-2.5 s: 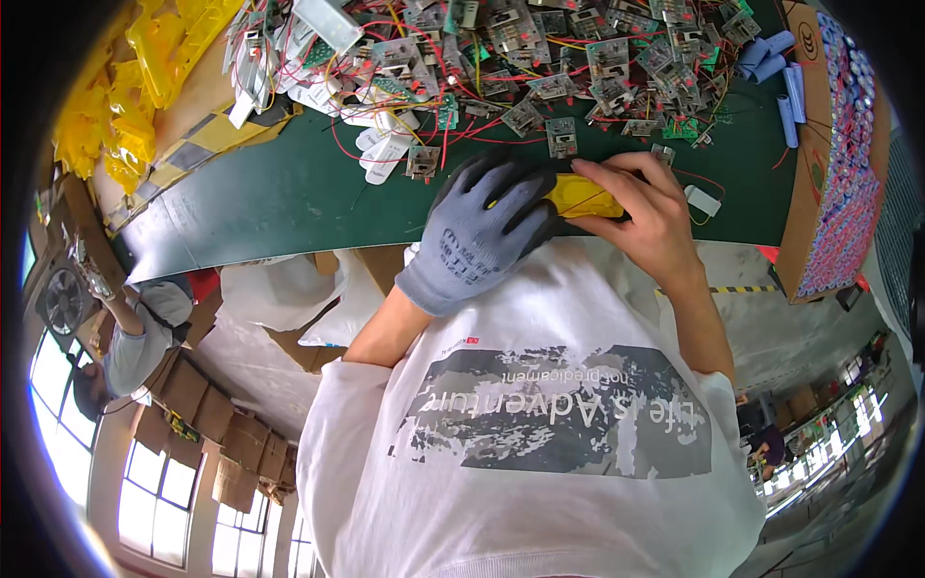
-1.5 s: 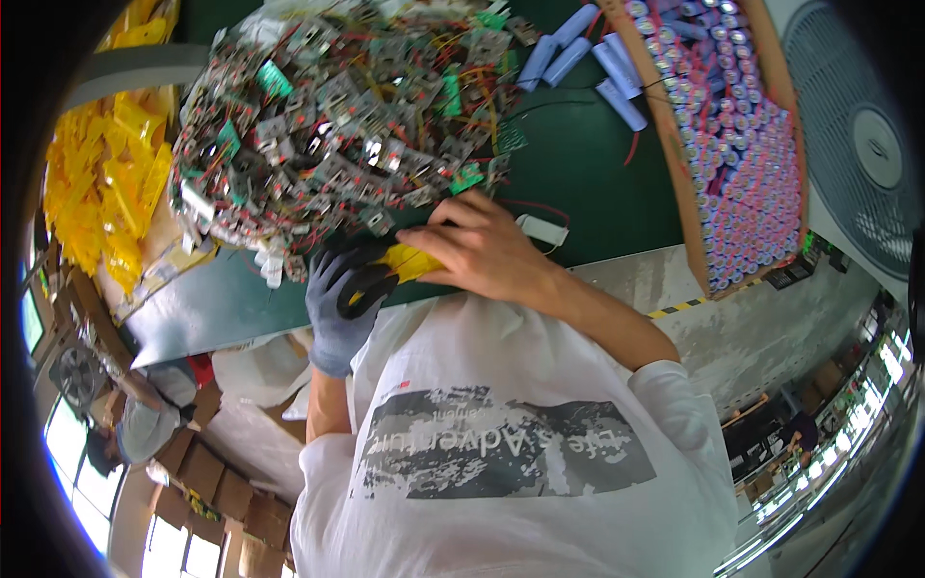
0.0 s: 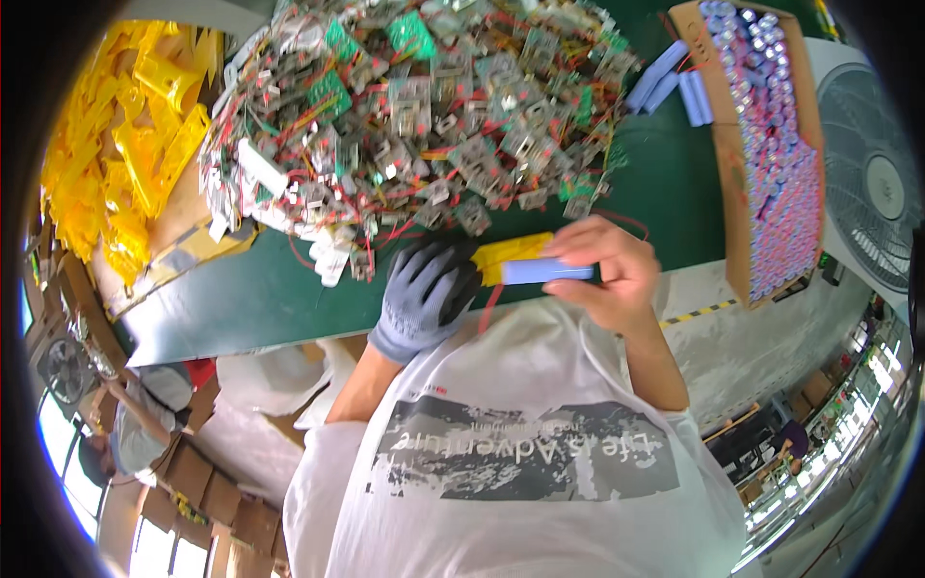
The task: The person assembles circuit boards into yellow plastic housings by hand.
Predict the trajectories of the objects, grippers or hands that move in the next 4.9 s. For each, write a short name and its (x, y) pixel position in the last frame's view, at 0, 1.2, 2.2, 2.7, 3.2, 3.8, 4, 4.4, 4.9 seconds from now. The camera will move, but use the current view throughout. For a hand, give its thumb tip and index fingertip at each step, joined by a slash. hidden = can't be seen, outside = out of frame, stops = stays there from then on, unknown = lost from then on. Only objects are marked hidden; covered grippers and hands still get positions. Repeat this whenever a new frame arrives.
purple cylindrical battery: (546, 270) (509, 265) (519, 252) stops
small white plastic cap: hidden hidden outside (579, 253) (553, 238) (554, 240) (554, 237) (556, 240) (554, 232)
left hand: (467, 280)/(467, 264) (481, 280)/(478, 249) (492, 274)/(488, 247) (481, 271)/(482, 244) (480, 275)/(484, 249) (483, 276)/(487, 247) (482, 275)/(485, 247) (482, 277)/(484, 249) (461, 299)/(451, 279)
right hand: (551, 282)/(572, 254) (542, 259)/(533, 234) outside (584, 253)/(591, 231) (549, 251)/(565, 242) (555, 264)/(558, 250) (559, 262)/(562, 249) (561, 262)/(562, 253) (555, 266)/(558, 240)

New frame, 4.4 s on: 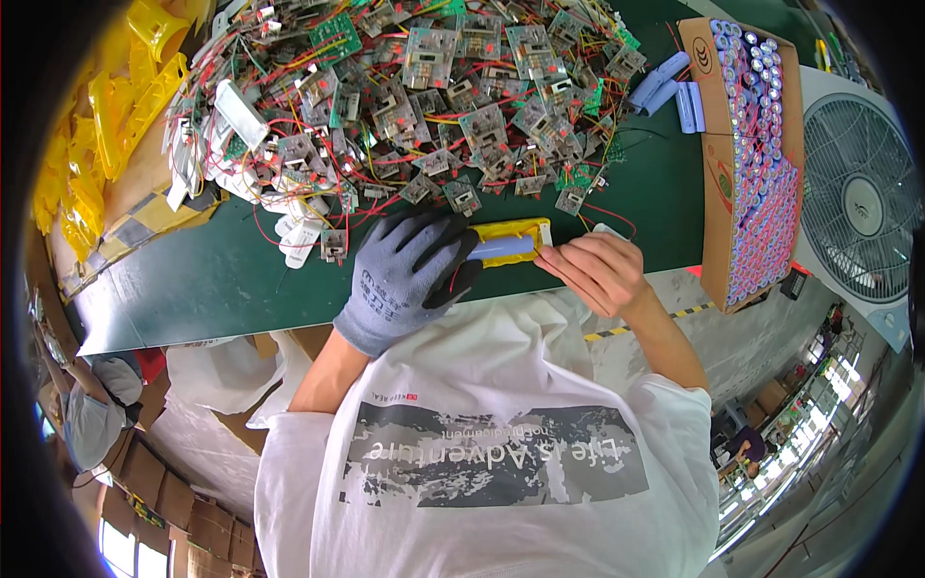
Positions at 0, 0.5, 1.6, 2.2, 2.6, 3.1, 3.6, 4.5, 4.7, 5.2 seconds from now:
yellow plastic housing: (487, 243) (473, 242) (397, 158) (457, 164) (481, 135) (522, 168) (516, 176) (530, 171) (539, 162) (560, 143)
purple cylindrical battery: (502, 247) (500, 243) (420, 202) (449, 216) (472, 211) hidden hidden hidden hidden hidden
white oblong plastic piece: hidden hidden hidden outside outside (560, 201) (567, 196) (574, 184) (585, 178) (620, 166)
left hand: (464, 268)/(472, 237) (440, 290)/(435, 266) (459, 232)/(336, 157) (456, 228)/(379, 118) (479, 155)/(431, 65) (535, 167)/(532, 102) (529, 180)/(528, 127) (541, 182)/(558, 139) (551, 184)/(569, 142) (568, 175)/(600, 126)
right hand: (547, 258)/(551, 248) (540, 262)/(548, 234) (516, 242)/(528, 220) outside outside (570, 196)/(577, 168) (563, 199)/(578, 175) (563, 209)/(593, 166) (574, 204)/(605, 165) (596, 215)/(632, 161)

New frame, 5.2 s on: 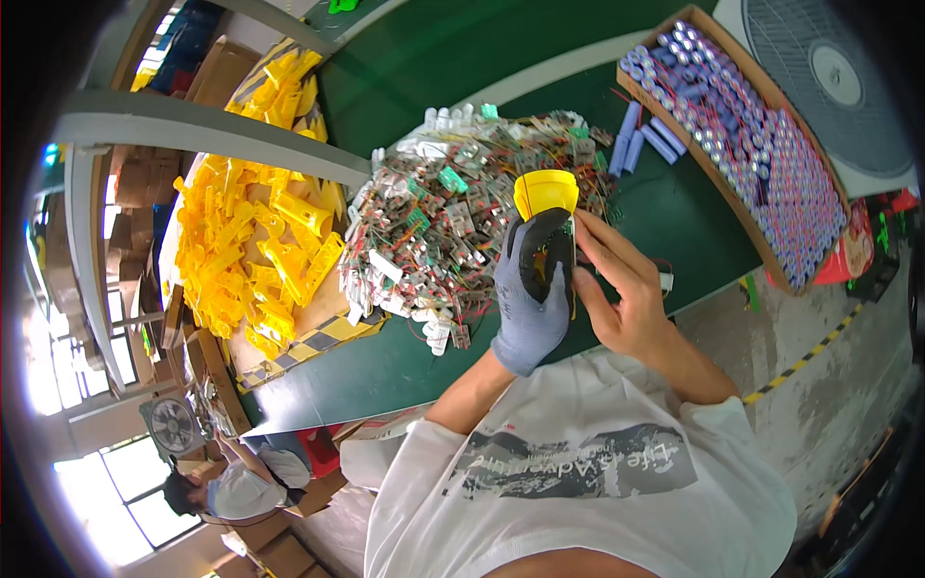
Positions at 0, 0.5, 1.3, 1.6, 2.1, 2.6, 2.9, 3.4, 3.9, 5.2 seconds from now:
yellow plastic housing: (548, 236) (394, 39) (411, 49) stops
yellow plastic housing: hidden hidden hidden (330, 133) (393, 39) (566, 241) (526, 244) (538, 300) (503, 348) (503, 276)
yellow plastic housing: hidden hidden hidden hidden (361, 75) (539, 195) (570, 197) stops
white wired LED module: (665, 280) (665, 280) (665, 280) (665, 280) (665, 280) (665, 280) (665, 280) (665, 280) (665, 280) (645, 369)
left hand: (556, 252)/(553, 215) (415, 29)/(362, 28) (325, 127)/(302, 131) (357, 109)/(342, 110) (421, 89)/(416, 60) (509, 299)/(530, 279) (494, 289)/(518, 268) (515, 329)/(488, 311) (496, 365)/(491, 315) (546, 308)/(504, 243)
right hand: (582, 267)/(573, 224) (607, 286)/(601, 278) (611, 304)/(607, 298) (608, 305)/(604, 298) (608, 305)/(606, 300) (635, 174)/(644, 163) (624, 174)/(639, 159) (572, 337)/(561, 314) (565, 360)/(563, 346) (676, 382)/(683, 390)

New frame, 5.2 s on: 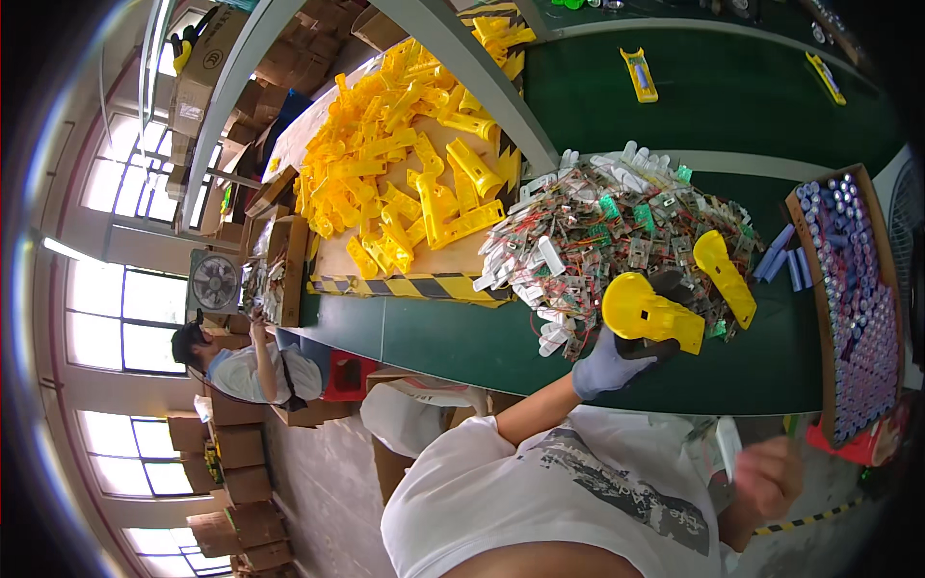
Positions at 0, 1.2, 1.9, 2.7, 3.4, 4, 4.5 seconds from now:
yellow plastic housing: (652, 314) (672, 391) (646, 356) (667, 296) (632, 253) (627, 223) (678, 235)
green circuit board with wires: hidden (784, 409) (748, 376) (734, 341) (761, 363) (758, 310) (692, 217)
white wired LED module: (728, 441) hidden hidden (709, 325) (666, 297) hidden hidden
left hand: (671, 357)/(665, 287) (670, 411)/(702, 385) (660, 395)/(674, 333) (624, 342)/(664, 231) (576, 255)/(632, 176) (610, 205)/(641, 167) (659, 214)/(670, 181)
right hand: (743, 462)/(751, 467) (720, 349)/(728, 336) (717, 362)/(682, 334) (698, 385)/(714, 308) (760, 373)/(766, 352) (766, 319)/(754, 294) (700, 207)/(713, 237)

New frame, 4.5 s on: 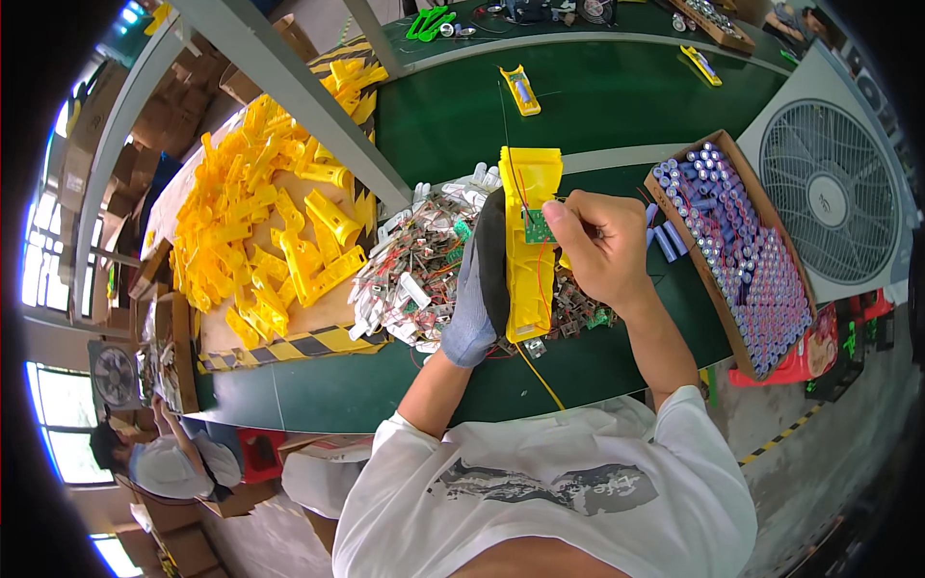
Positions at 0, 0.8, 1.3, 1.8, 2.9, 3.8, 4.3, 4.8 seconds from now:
yellow plastic housing: (530, 246) (463, 207) (474, 245) (467, 235) (348, 423) (448, 463) (454, 470) (365, 490)
green circuit board with wires: (539, 225) (583, 375) hidden hidden hidden hidden hidden hidden
white wired LED module: hidden hidden hidden (555, 259) (468, 331) (230, 443) hidden hidden
left hand: (505, 231)/(514, 196) (422, 202)/(443, 158) (439, 264)/(442, 193) (426, 254)/(418, 187) (359, 430)/(335, 399) (459, 470)/(438, 466) (466, 473)/(447, 473) (348, 497)/(354, 482)
right hand: (544, 214)/(565, 239) (616, 211)/(579, 231) (594, 254)/(483, 259) (569, 213)/(483, 221) (498, 384)/(505, 374) (247, 456)/(249, 441) (263, 435)/(255, 418) (434, 225)/(422, 197)

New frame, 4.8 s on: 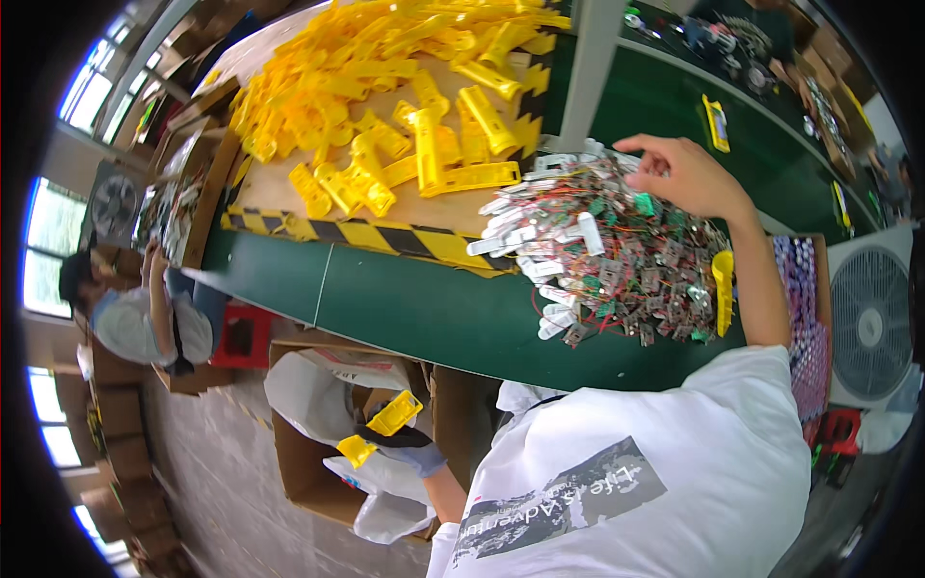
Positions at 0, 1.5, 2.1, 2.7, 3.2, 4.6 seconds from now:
yellow plastic housing: (380, 428) (601, 208) (701, 171) (697, 259) (710, 208) (691, 210)
green circuit board with wired white module: hidden (784, 184) (758, 250) (805, 240) (773, 249) (722, 260)
left hand: (358, 430)/(369, 414) (610, 239)/(592, 185) (713, 213)/(708, 165) (713, 286)/(704, 226) (728, 249)/(724, 198) (665, 144)/(697, 141)
right hand: (633, 184)/(622, 152) (768, 214)/(799, 171) (756, 275)/(763, 242) (825, 231)/(822, 240) (753, 268)/(754, 248) (711, 267)/(691, 222)

